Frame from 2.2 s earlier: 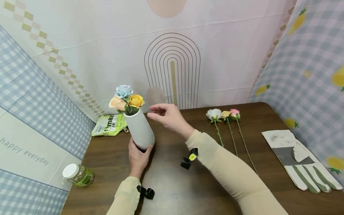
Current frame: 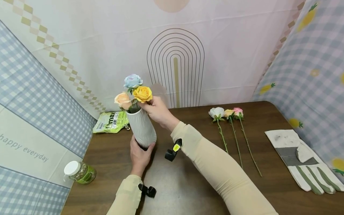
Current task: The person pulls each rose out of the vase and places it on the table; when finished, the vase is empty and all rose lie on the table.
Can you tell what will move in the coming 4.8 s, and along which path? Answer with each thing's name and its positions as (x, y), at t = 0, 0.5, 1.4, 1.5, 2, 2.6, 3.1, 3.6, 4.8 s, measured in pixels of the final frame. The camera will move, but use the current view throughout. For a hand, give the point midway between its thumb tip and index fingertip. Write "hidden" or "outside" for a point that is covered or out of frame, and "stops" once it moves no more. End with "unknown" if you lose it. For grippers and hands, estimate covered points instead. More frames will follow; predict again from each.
yellow rose: (142, 94) (140, 98) (146, 92) (146, 93) (148, 91) (175, 77) (224, 74) (222, 97) (203, 112)
light blue rose: (133, 82) (139, 103) stops
right hand: (138, 100) (139, 104) (141, 100) (141, 101) (143, 99) (164, 84) (209, 81) (219, 108) (205, 122)

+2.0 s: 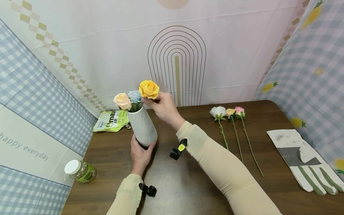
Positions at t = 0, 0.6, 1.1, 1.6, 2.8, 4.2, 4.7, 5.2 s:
yellow rose: (149, 90) (176, 75) (227, 73) (224, 96) (204, 111) (207, 115) stops
right hand: (144, 98) (164, 83) (211, 80) (220, 107) (206, 121) (208, 125) (212, 118) (187, 109)

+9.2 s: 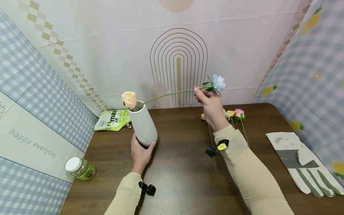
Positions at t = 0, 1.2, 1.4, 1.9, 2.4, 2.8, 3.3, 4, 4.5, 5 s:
light blue rose: (217, 83) (206, 107) (198, 109) (195, 113) stops
right hand: (196, 89) (203, 120) (201, 119) (196, 126) (196, 127) (196, 127) (196, 128) (191, 121) (150, 107) (135, 104)

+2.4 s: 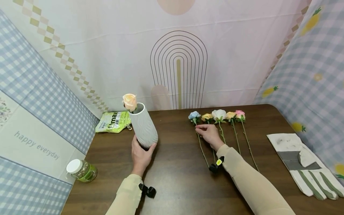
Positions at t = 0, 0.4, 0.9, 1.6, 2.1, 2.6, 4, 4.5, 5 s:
peach rose: (130, 102) (130, 102) (130, 102) (130, 102) (130, 102) (130, 101) (128, 98) (134, 94) (139, 92)
right hand: (197, 128) (196, 129) (196, 130) (192, 123) (150, 108) (135, 106) (133, 104) (135, 109) (141, 102)

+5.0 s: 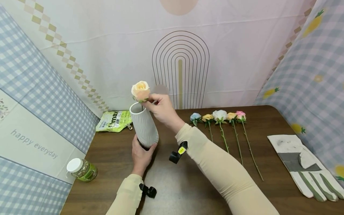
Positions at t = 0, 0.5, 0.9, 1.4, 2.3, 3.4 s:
peach rose: (141, 91) (165, 79) (198, 71) (235, 82) (185, 109) (185, 117)
right hand: (143, 101) (159, 88) (186, 78) (224, 90) (186, 119) (185, 126)

